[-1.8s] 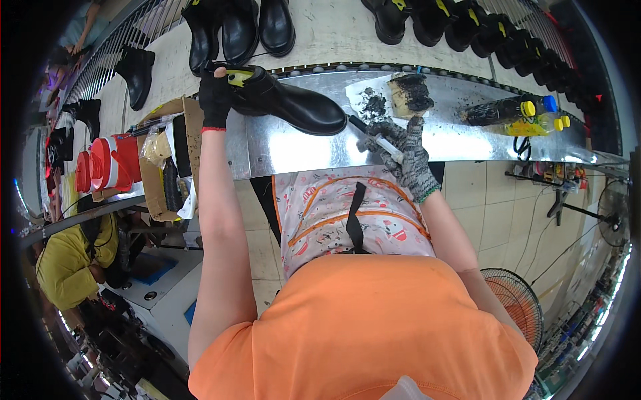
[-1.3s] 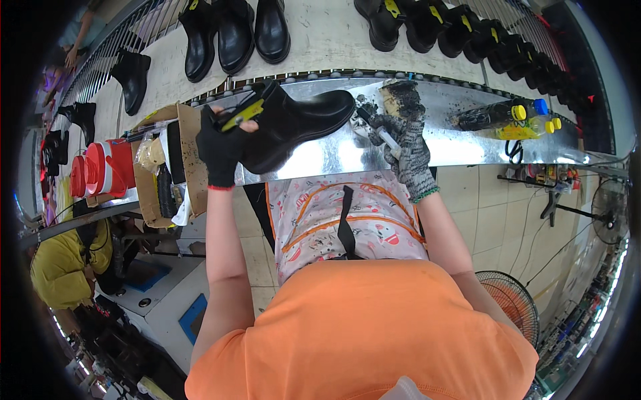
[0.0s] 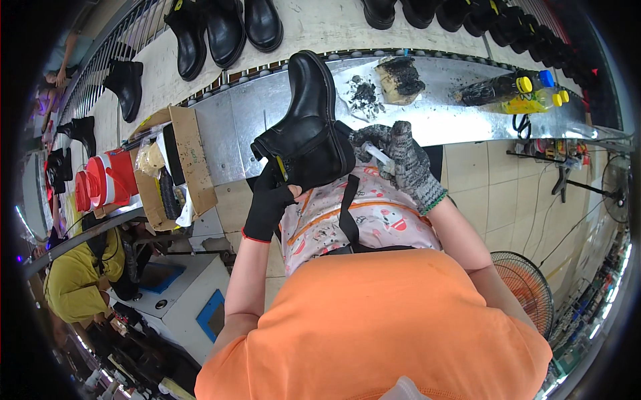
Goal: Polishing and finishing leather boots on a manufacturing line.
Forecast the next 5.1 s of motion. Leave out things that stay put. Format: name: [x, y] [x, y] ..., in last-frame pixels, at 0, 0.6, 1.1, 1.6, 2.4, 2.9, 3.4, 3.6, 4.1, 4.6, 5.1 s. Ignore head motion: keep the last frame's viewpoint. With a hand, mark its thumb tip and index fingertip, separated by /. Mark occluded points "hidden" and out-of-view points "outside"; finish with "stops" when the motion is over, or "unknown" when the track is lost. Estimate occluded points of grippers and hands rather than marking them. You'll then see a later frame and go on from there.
black leather ankle boot with yellow tag: [309, 125] [311, 122] [311, 115] [304, 110] outside outside stops
black leather ankle boot with yellow tag: [262, 23] [262, 23] [262, 23] [262, 23] [262, 23] outside outside [270, 34] [287, 126] [298, 129] [293, 111]
black and white pen-shaped tool: [366, 145] [382, 168] [393, 172] [403, 178] [411, 121] [409, 125] [405, 120] [407, 122] [399, 126] [400, 122] [402, 116]
left hand: [296, 188]/[289, 156] [306, 182]/[298, 155] [311, 164]/[305, 145] [297, 154]/[302, 135] outside/[314, 6] [286, 20]/[252, 12] [275, 32]/[246, 19] [275, 74]/[260, 57] [278, 147]/[262, 129] [251, 37]/[286, 63] [215, 63]/[267, 116]
right hand: [391, 142]/[360, 137] [382, 174]/[372, 159] [400, 200]/[394, 178] [417, 201]/[405, 174] [395, 129]/[405, 121] [389, 134]/[399, 128] [387, 133]/[398, 126] [389, 133]/[397, 122] [387, 135]/[398, 122] [394, 140]/[402, 114] [412, 138]/[410, 117]

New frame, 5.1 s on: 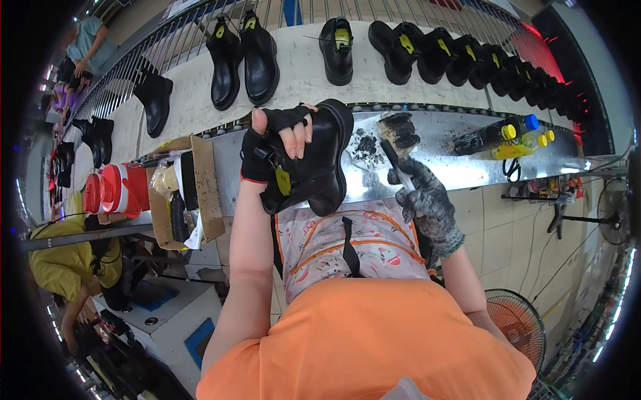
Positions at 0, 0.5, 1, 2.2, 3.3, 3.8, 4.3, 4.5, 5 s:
black leather ankle boot with yellow tag: [314, 158] [315, 161] [313, 157] [275, 150] [277, 150] [288, 143] [295, 147] [297, 153] [311, 167]
black and white pen-shaped tool: [398, 166] [387, 160] [376, 154] [327, 173] [362, 190] [372, 179] [384, 171] [384, 169] [380, 166]
left hand: [249, 107]/[286, 159] [258, 109]/[293, 163] [249, 108]/[286, 158] [199, 116]/[228, 140] [194, 116]/[227, 125] [226, 99]/[243, 99] [237, 111]/[229, 111] [252, 132]/[229, 130] [290, 183]/[252, 170]
right hand: [405, 185]/[405, 167] [397, 196]/[380, 162] [387, 190]/[373, 161] [345, 188]/[329, 179] [369, 197]/[361, 192] [410, 152]/[371, 171] [418, 146]/[383, 163] [414, 147]/[381, 161] [386, 168]/[377, 159]

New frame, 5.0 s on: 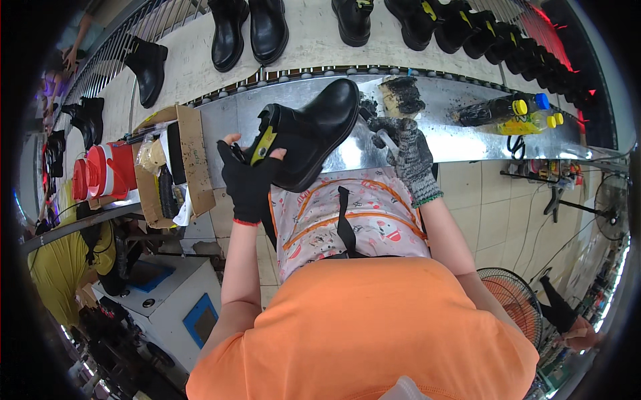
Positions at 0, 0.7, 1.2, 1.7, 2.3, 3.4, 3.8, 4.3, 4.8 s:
black leather ankle boot with yellow tag: [306, 133] [325, 139] [330, 139] [335, 127] [324, 102] [330, 7] stops
black leather ankle boot with yellow tag: [268, 30] [268, 30] [268, 30] [268, 30] [268, 30] [275, 16] [281, 24] [287, 112] [292, 128]
black and white pen-shaped tool: [382, 133] [379, 161] [396, 181] [411, 190] [435, 148] [409, 149] [408, 148] [410, 139] [412, 136]
left hand: [282, 150]/[241, 138] [313, 183]/[310, 163] [322, 175]/[319, 156] [320, 153]/[333, 153] [306, 126]/[311, 117] [287, 19]/[258, 15] [292, 30]/[256, 22] [301, 129]/[269, 115] [241, 53]/[268, 60]
right hand: [388, 135]/[379, 125] [381, 165]/[375, 156] [398, 188]/[391, 172] [420, 204]/[412, 192] [429, 170]/[441, 141] [402, 154]/[401, 145] [398, 153]/[400, 145] [401, 144]/[402, 135] [405, 149]/[417, 126]

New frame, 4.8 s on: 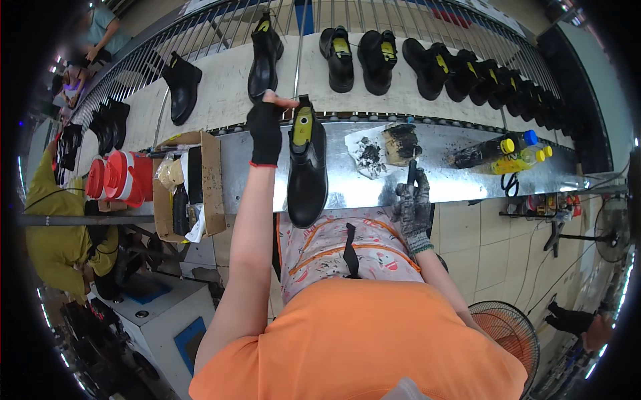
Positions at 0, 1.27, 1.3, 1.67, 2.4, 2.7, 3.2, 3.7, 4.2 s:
black leather ankle boot with yellow tag: [306, 165] [305, 145] [305, 144] [323, 142] [343, 142] [314, 140] [288, 138] stops
black and white pen-shaped tool: [411, 178] [415, 172] [409, 177] [399, 169] [389, 164] [360, 158] [341, 164] [347, 177] [355, 185]
left hand: [267, 93]/[288, 103] [236, 99]/[290, 136] [229, 107]/[288, 142] [239, 132]/[298, 170] [245, 138]/[305, 172] [212, 113]/[277, 142] [200, 99]/[249, 116] [203, 94]/[243, 103] [203, 92]/[242, 101]
right hand: [404, 190]/[415, 169] [411, 186]/[415, 180] [408, 187]/[412, 182] [408, 198]/[400, 168] [398, 199]/[388, 171] [366, 199]/[359, 168] [350, 185]/[339, 172] [354, 187]/[344, 182] [358, 185]/[348, 185]

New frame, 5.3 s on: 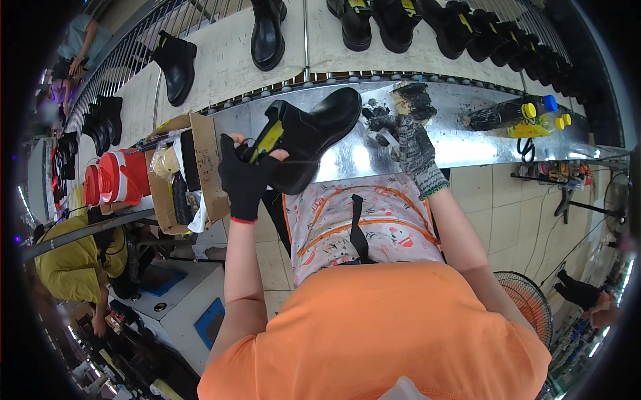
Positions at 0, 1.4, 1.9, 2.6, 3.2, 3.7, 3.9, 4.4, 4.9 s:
black leather ankle boot with yellow tag: [353, 23] [353, 23] [353, 23] [353, 23] [353, 23] outside outside outside [370, 63]
black leather ankle boot with yellow tag: [303, 135] [322, 146] [325, 142] [295, 119] [221, 41] [237, 31] stops
black and white pen-shaped tool: [382, 130] [386, 172] [399, 186] [432, 142] [416, 144] [417, 156] [413, 152] [412, 146] [413, 139]
left hand: [285, 150]/[244, 143] [322, 195]/[316, 177] [324, 180]/[322, 167] [275, 153]/[285, 141] [210, 48]/[200, 44] [360, 20]/[385, 9] [362, 13]/[379, 8] [361, 21]/outside [319, 96]/[298, 72]
right hand: [383, 131]/[379, 122] [385, 173]/[384, 161] [415, 199]/[398, 189] [427, 166]/[442, 134] [404, 155]/[410, 146] [405, 163]/[407, 155] [404, 160]/[408, 151] [403, 157]/[408, 146] [405, 153]/[411, 142]

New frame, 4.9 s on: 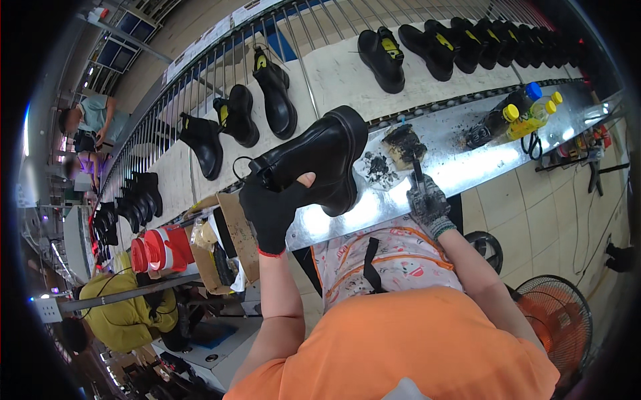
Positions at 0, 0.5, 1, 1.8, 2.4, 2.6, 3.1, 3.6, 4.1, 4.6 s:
black leather ankle boot with yellow tag: [312, 160] [313, 184] [314, 187] [319, 190] [319, 190] [314, 187] [322, 199] [331, 213] [330, 216] [314, 182]
black and white pen-shaped tool: [418, 175] [428, 178] [419, 185] [386, 195] [387, 198] [429, 177] [423, 190] [426, 171] [427, 168] [427, 174]
left hand: [307, 173]/[287, 156] [316, 196]/[294, 181] [314, 202]/[293, 188] [321, 206]/[296, 190] [321, 206]/[297, 193] [314, 210]/[289, 194] [321, 225]/[318, 208] [324, 247]/[323, 226] [313, 257]/[290, 237] [295, 193]/[290, 183]
right hand: [412, 190]/[417, 177] [424, 191]/[437, 165] [420, 195]/[420, 180] [399, 224]/[377, 197] [399, 226]/[386, 203] [432, 191]/[426, 152] [418, 202]/[425, 185] [414, 191]/[419, 184] [416, 185]/[418, 180] [414, 192]/[416, 184]

